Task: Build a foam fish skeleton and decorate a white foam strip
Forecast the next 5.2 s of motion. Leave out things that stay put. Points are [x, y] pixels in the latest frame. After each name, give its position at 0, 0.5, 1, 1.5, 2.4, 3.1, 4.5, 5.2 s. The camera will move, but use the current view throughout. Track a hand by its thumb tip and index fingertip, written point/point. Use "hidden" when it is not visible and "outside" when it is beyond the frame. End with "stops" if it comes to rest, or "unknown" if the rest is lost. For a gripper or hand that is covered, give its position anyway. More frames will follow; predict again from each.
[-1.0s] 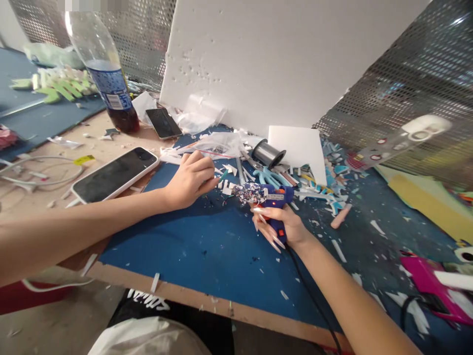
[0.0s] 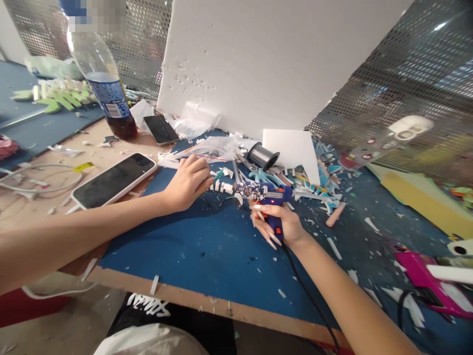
blue hot glue gun: [269, 196] [278, 191] [284, 213] [294, 218] [299, 224] stops
white foam fish skeleton: [223, 187] [223, 188] [222, 188] [222, 189] [214, 185] [220, 186] [219, 186] [216, 183]
left hand: [214, 176]/[206, 185] [213, 178]/[208, 185] [212, 179]/[209, 186] [213, 180]/[209, 187] [211, 177]/[206, 184] [210, 179]/[206, 187] [213, 176]/[207, 188] [205, 168]/[200, 180]
right hand: [258, 206]/[259, 217] [266, 196]/[263, 206] [278, 216]/[295, 215] [270, 224]/[301, 220] [204, 207]/[210, 195] [221, 198]/[217, 206] [230, 187]/[229, 203] [234, 185]/[230, 203]

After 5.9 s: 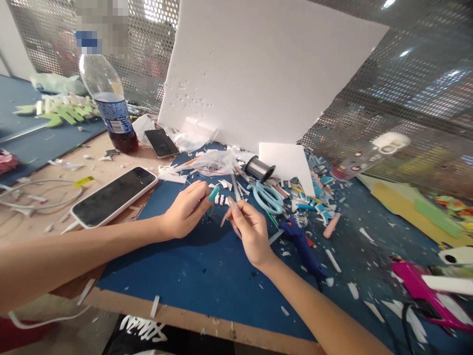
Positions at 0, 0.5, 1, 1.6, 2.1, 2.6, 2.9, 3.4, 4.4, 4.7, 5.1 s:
left hand: [211, 196]/[205, 207] [211, 197]/[206, 208] [211, 196]/[206, 206] [210, 193]/[206, 203] [212, 194]/[206, 204] [210, 187]/[202, 199] [208, 187]/[202, 198] [211, 190]/[202, 200] [207, 188]/[202, 198] [205, 189]/[201, 198] [204, 187]/[200, 197]

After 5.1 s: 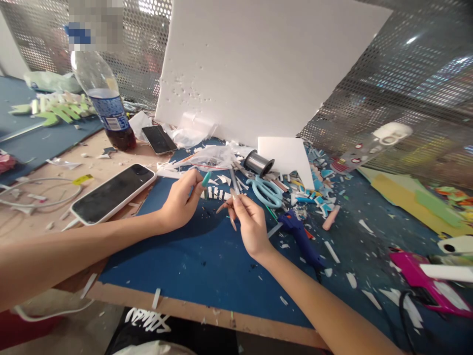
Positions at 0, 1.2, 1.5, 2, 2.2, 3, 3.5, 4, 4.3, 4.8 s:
white foam fish skeleton: [216, 193] [217, 193] [217, 193] [217, 193] [220, 195] [226, 198] [227, 199] [226, 199] [221, 195] [218, 200]
light blue scissors: [260, 184] [260, 184] [260, 184] [260, 184] [260, 184] [260, 184] [260, 188] [277, 190] [298, 228] [278, 259]
left hand: [202, 182]/[198, 192] [201, 177]/[197, 187] [204, 180]/[199, 189] [202, 179]/[198, 189] [206, 184]/[200, 195] [213, 196]/[208, 205] [216, 194]/[214, 201] [211, 193]/[211, 199] [207, 190]/[204, 197] [207, 186]/[206, 195]
right hand: [234, 195]/[225, 208] [235, 193]/[236, 197] [236, 193]/[238, 195] [231, 198]/[236, 200] [229, 208]/[232, 201] [264, 190]/[269, 182] [260, 192]/[266, 196] [272, 184]/[269, 183] [306, 206]/[298, 241] [282, 249]/[274, 260]

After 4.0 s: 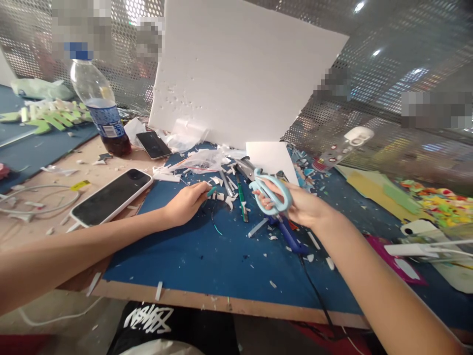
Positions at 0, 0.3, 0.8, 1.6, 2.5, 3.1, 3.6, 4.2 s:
light blue scissors: [260, 185] [274, 211] [260, 235] [253, 232] [248, 233] [246, 238] stops
right hand: [259, 183]/[257, 182] [286, 199]/[280, 228] [268, 236]/[262, 246] [257, 240]/[257, 256] [248, 248]/[257, 266] [248, 249]/[262, 263] [252, 249]/[257, 259] [252, 247]/[259, 259]

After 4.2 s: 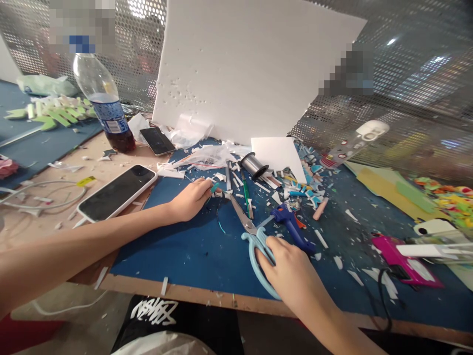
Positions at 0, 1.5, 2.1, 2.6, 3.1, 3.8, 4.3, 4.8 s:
light blue scissors: [254, 237] [244, 188] [247, 183] stops
left hand: [212, 188]/[216, 194] [212, 186]/[212, 195] [212, 183]/[208, 192] [210, 183]/[208, 191] [230, 201]/[231, 191] [218, 186]/[215, 192] stops
right hand: [258, 245]/[264, 256] [245, 172]/[245, 175] [223, 187]/[225, 208] [225, 188]/[229, 205] [226, 187]/[228, 205] [249, 178]/[258, 177] [248, 183]/[257, 185] [247, 183]/[255, 183]

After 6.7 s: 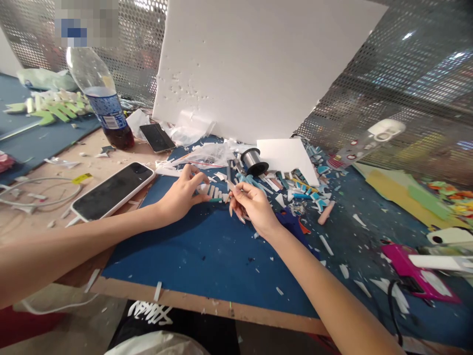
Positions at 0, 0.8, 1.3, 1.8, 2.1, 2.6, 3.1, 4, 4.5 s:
white foam fish skeleton: [214, 192] [213, 198] [211, 199] [212, 200] stops
left hand: [209, 193]/[208, 185] [220, 210]/[215, 190] [220, 213]/[216, 191] [220, 216]/[218, 193] [220, 215]/[218, 193] [218, 217]/[218, 194] [218, 215]/[217, 195] [218, 220]/[219, 198] [218, 222]/[219, 199]
right hand: [231, 185]/[232, 196] [220, 198]/[229, 210] [220, 200]/[227, 212] [219, 201]/[226, 213] [220, 201]/[228, 213] [219, 201]/[229, 214] [221, 201]/[229, 215] [218, 203]/[225, 216] [217, 204]/[225, 216]

